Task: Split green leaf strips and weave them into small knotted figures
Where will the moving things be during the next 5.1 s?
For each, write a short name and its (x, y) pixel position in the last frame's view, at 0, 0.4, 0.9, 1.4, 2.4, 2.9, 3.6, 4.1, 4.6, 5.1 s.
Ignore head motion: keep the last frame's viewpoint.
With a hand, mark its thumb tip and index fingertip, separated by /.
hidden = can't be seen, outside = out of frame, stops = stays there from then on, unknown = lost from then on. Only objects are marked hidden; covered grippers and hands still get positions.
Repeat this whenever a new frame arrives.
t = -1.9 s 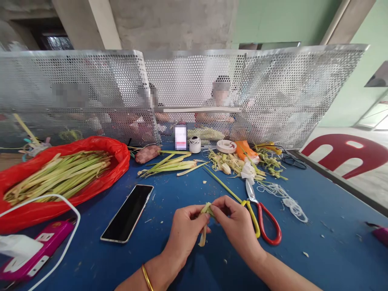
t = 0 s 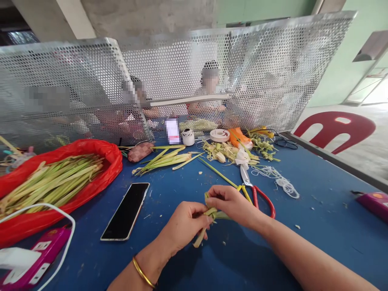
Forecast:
knotted green leaf-strip figure: (212, 213) (215, 225) (216, 226) (209, 207) (192, 191) (192, 192) (196, 194) (196, 195) (211, 221) (214, 222)
left hand: (214, 219)/(210, 226) (218, 234)/(212, 244) (222, 219)/(215, 232) (211, 208)/(211, 218) (196, 189)/(200, 200) (199, 192)/(200, 194) (204, 197)/(205, 196) (202, 195)/(204, 200) (217, 211)/(213, 227) (219, 212)/(213, 229)
right hand: (207, 199)/(212, 205) (206, 206)/(213, 212) (206, 202)/(212, 210) (208, 194)/(214, 205) (194, 210)/(199, 224) (195, 212)/(198, 229) (208, 200)/(210, 211) (204, 213)/(209, 225) (203, 201)/(213, 209) (207, 191)/(209, 199)

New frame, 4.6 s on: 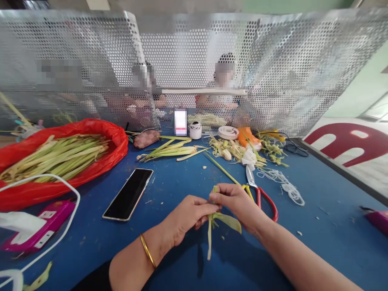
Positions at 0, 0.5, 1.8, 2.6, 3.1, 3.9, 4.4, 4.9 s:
knotted green leaf-strip figure: (214, 214) (216, 215) (210, 204) (204, 185) (201, 185) (202, 190) (207, 198) (213, 213)
left hand: (221, 205)/(215, 220) (223, 206)/(215, 222) (214, 193)/(215, 206) (208, 186)/(209, 179) (204, 184)/(208, 184) (209, 189)/(207, 190) (211, 188)/(213, 202) (220, 210)/(216, 219)
right hand: (208, 194)/(216, 203) (212, 184)/(213, 193) (210, 189)/(211, 195) (202, 201)/(200, 208) (205, 207)/(209, 218) (210, 203)/(218, 222) (214, 185)/(213, 194) (214, 187)/(211, 188)

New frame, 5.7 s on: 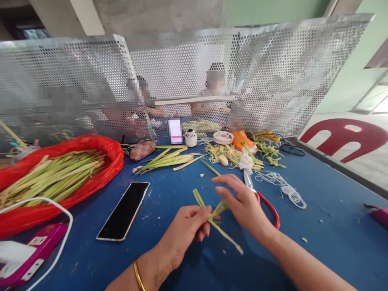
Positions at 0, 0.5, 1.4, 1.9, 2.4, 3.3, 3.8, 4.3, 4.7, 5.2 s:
knotted green leaf-strip figure: (210, 218) (197, 200) (200, 206) (198, 200) (197, 198) (207, 214) (210, 222) (202, 201) (201, 197) (196, 194)
left hand: (213, 205)/(216, 224) (204, 199)/(205, 200) (206, 204)/(205, 201) (202, 198)/(202, 196) (202, 197)/(203, 192) (215, 212)/(217, 217) (215, 225)/(221, 233) (207, 202)/(212, 200) (204, 200)/(210, 195) (200, 196)/(203, 189)
right hand: (218, 187)/(214, 186) (209, 199)/(210, 208) (205, 202)/(208, 211) (206, 200)/(202, 199) (209, 203)/(205, 207) (210, 201)/(210, 209) (206, 207)/(208, 215) (216, 201)/(212, 202) (200, 212)/(205, 227) (198, 211)/(205, 226)

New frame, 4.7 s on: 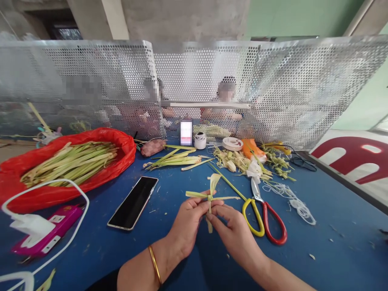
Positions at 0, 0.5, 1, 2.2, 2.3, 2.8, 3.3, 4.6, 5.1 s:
knotted green leaf-strip figure: (210, 198) (205, 194) (208, 202) (212, 201) (209, 196) (209, 198) (206, 205) (220, 231) (215, 224)
left hand: (213, 201)/(219, 196) (210, 197)/(212, 191) (217, 203)/(216, 199) (214, 199)/(217, 199) (200, 189)/(212, 191) (209, 198)/(211, 195) (216, 203)/(213, 201) (226, 224)/(227, 234) (221, 218)/(222, 228)
right hand: (208, 212)/(212, 228) (207, 211)/(212, 227) (216, 200)/(216, 208) (223, 195)/(221, 193) (220, 198)/(220, 198) (219, 201)/(219, 206) (219, 202)/(218, 209) (216, 207)/(220, 213) (221, 199)/(225, 206)

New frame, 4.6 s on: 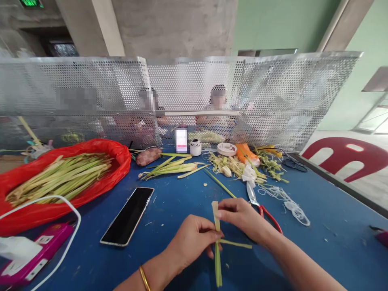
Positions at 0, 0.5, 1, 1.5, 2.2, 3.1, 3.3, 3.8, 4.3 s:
knotted green leaf-strip figure: (218, 239) (213, 233) (205, 212) (203, 207) (210, 214) (208, 217) (211, 221) (207, 211) (205, 212)
left hand: (223, 232)/(225, 242) (218, 225)/(220, 236) (209, 209)/(214, 210) (208, 208)/(210, 207) (208, 211)/(211, 208) (207, 211)/(211, 210) (209, 212)/(213, 212) (215, 217)/(212, 208) (209, 210)/(208, 206)
right hand: (213, 215)/(217, 221) (217, 206)/(222, 212) (212, 221)/(205, 226) (208, 230)/(198, 228) (214, 212)/(216, 218) (214, 217)/(208, 222) (215, 213)/(214, 222) (214, 210)/(212, 217) (215, 213)/(207, 214)

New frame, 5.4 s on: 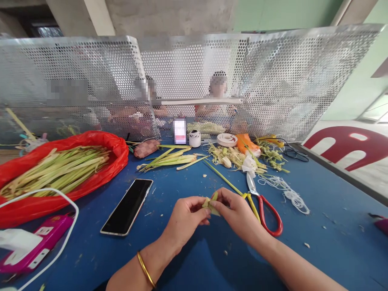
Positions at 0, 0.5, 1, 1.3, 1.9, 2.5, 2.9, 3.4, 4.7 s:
knotted green leaf-strip figure: (210, 203) (209, 202) (203, 198) (203, 198) (199, 203) (202, 206) (204, 208) (207, 208) (212, 219)
left hand: (213, 209)/(217, 204) (210, 203)/(210, 198) (207, 199)/(208, 197) (207, 199)/(206, 195) (202, 198)/(199, 197) (207, 200)/(202, 201) (209, 205)/(202, 203) (210, 209)/(205, 205) (212, 217)/(211, 213)
right hand: (212, 201)/(215, 207) (213, 198)/(215, 203) (212, 204)/(208, 207) (208, 208)/(204, 213) (206, 211)/(201, 209) (209, 201)/(210, 210) (209, 202)/(207, 211) (211, 202)/(207, 208) (210, 204)/(214, 211)

